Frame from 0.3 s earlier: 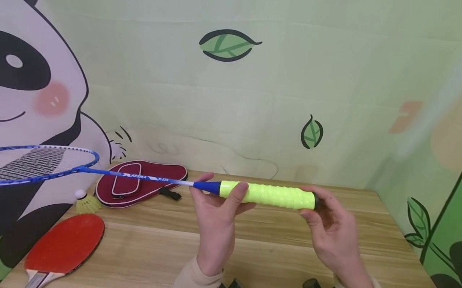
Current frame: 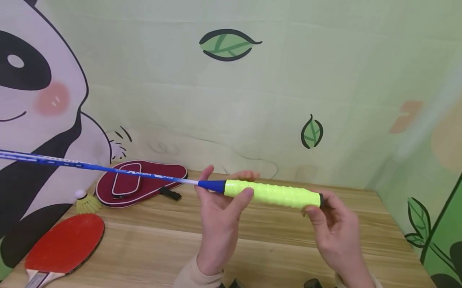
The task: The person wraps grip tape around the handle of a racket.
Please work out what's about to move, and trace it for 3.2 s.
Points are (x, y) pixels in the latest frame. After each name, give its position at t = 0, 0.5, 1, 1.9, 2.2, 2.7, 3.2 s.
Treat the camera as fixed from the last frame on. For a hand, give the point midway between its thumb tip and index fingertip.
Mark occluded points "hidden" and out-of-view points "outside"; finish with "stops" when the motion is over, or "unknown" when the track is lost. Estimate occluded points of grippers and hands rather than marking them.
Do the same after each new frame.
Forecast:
blue badminton racket with neon yellow grip: (157, 177) (154, 179) (153, 180) (157, 178) (156, 179) (166, 172) hidden
right hand: (295, 196) (294, 193) (295, 193) (298, 190) (298, 191) (305, 192) unknown

